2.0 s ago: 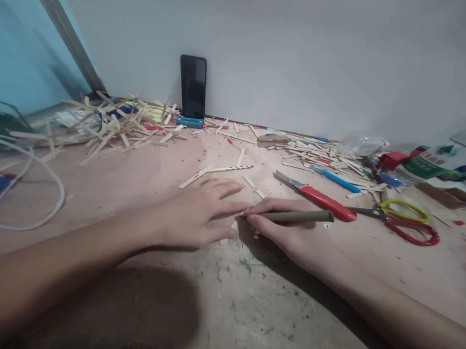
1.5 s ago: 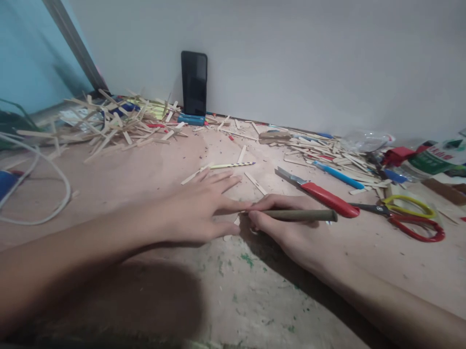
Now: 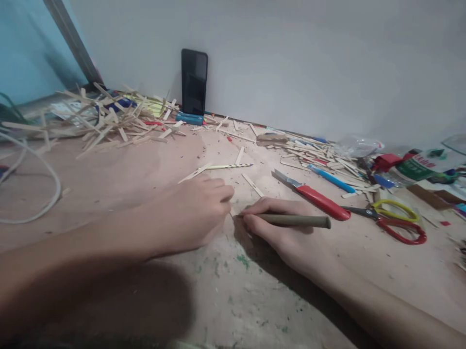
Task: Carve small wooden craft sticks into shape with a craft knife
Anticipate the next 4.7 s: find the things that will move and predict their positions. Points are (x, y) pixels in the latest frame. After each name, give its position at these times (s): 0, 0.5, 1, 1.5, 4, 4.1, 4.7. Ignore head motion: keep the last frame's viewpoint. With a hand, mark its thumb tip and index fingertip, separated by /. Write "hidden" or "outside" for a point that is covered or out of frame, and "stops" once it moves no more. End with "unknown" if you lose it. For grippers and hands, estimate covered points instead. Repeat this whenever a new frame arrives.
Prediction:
olive-handled craft knife: (284, 220) (284, 222) (285, 223) (284, 221) (295, 186) (286, 195) (274, 217)
left hand: (221, 214)/(220, 218) (214, 215)/(215, 223) (215, 214)/(214, 223) (213, 215)/(216, 222) (236, 232)/(224, 212) (237, 235)/(224, 215) (239, 237)/(229, 215)
right hand: (233, 213)/(243, 223) (232, 213)/(243, 223) (233, 214)/(243, 223) (233, 213)/(242, 220) (258, 188)/(258, 183) (259, 195)/(259, 193) (268, 216)/(271, 216)

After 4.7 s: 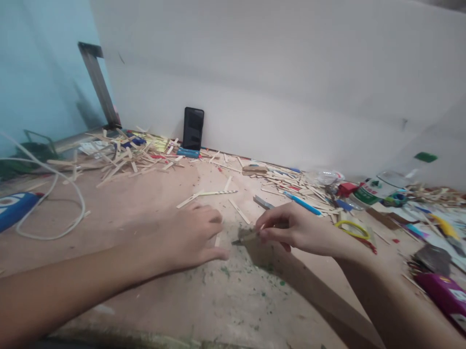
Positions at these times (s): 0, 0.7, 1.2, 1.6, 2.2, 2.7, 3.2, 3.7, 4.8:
flat wooden craft stick: (218, 238) (219, 237) (225, 242) (226, 241) (226, 232) (224, 242) stops
left hand: (228, 254)/(220, 235) (222, 257)/(223, 231) (229, 262)/(225, 233) (230, 264)/(226, 232) (228, 260)/(225, 232) (230, 266)/(226, 233) (231, 264)/(228, 234) (230, 263)/(228, 233) (231, 267)/(227, 232)
right hand: (249, 234)/(253, 235) (245, 241)/(245, 235) (240, 243)/(244, 239) (239, 243)/(239, 238) (235, 245)/(237, 239) (236, 247)/(241, 248) (235, 253)/(248, 256) (236, 257)/(238, 247) (234, 254)/(245, 254)

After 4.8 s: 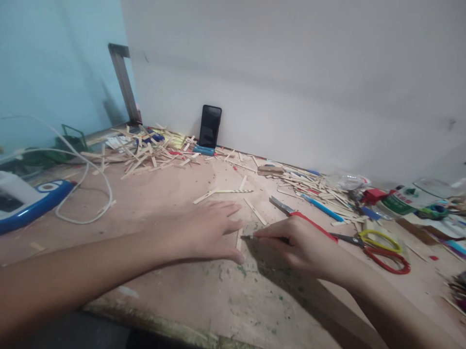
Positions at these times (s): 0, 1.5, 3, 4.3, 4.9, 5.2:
olive-handled craft knife: (272, 238) (273, 238) (276, 243) (274, 252) stops
flat wooden craft stick: (239, 239) (238, 239) (242, 248) (241, 253) stops
left hand: (245, 265)/(241, 229) (242, 256)/(238, 230) (237, 266)/(226, 264) (246, 277)/(246, 237) (248, 284)/(246, 240) (247, 284)/(242, 241)
right hand: (249, 252)/(260, 252) (251, 253)/(257, 248) (253, 253)/(262, 253) (257, 249)/(260, 271) (262, 255)/(271, 281) (260, 254)/(266, 278)

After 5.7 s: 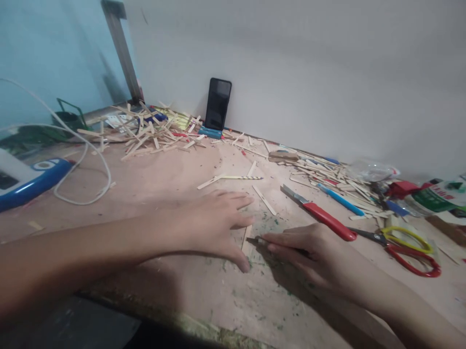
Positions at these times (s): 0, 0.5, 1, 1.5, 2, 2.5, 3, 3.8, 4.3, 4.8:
olive-handled craft knife: (285, 247) (283, 250) (281, 248) (286, 247) (287, 245) (287, 238) stops
left hand: (249, 274)/(250, 226) (250, 274)/(251, 227) (252, 271)/(249, 227) (251, 268)/(249, 228) (250, 267)/(248, 228) (254, 268)/(250, 222) (240, 220)/(245, 226) unknown
right hand: (267, 243)/(271, 267) (270, 242)/(267, 267) (266, 242)/(264, 264) (270, 241)/(258, 252) (267, 239)/(250, 247) (271, 233)/(257, 240) (267, 236)/(267, 245) (268, 229)/(270, 248) (266, 233)/(260, 245) (270, 231)/(264, 246)

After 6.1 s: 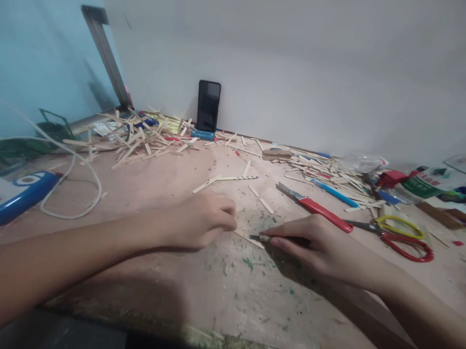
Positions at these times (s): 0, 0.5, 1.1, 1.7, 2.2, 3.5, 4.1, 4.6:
right hand: (267, 238)/(259, 252) (264, 241)/(259, 254) (260, 242)/(267, 257) (259, 241)/(269, 259) (261, 242)/(269, 266) (256, 244)/(271, 257) (256, 252)/(267, 255) (257, 248)/(268, 254)

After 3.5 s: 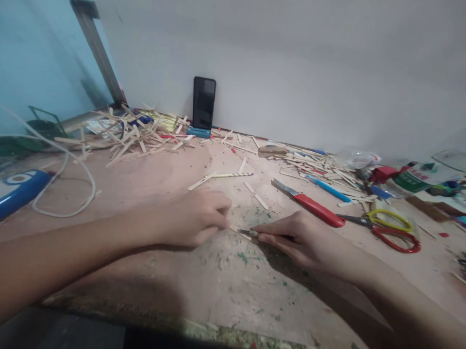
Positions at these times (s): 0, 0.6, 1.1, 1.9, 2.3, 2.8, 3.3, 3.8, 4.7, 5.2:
left hand: (222, 226)/(218, 233) (227, 230)/(218, 232) (226, 233)/(217, 231) (226, 235)/(217, 230) (226, 235)/(218, 230) (225, 236)/(216, 230) (214, 223)/(215, 234) (223, 235)/(213, 233) (243, 264)/(229, 225) (242, 262)/(231, 227)
right hand: (249, 239)/(264, 252) (249, 247)/(260, 250) (250, 243)/(262, 249) (249, 243)/(249, 237) (250, 247)/(249, 237) (249, 245)/(246, 233) (249, 240)/(250, 238) (247, 239)/(247, 238) (249, 238)/(250, 238) (248, 241)/(245, 233)

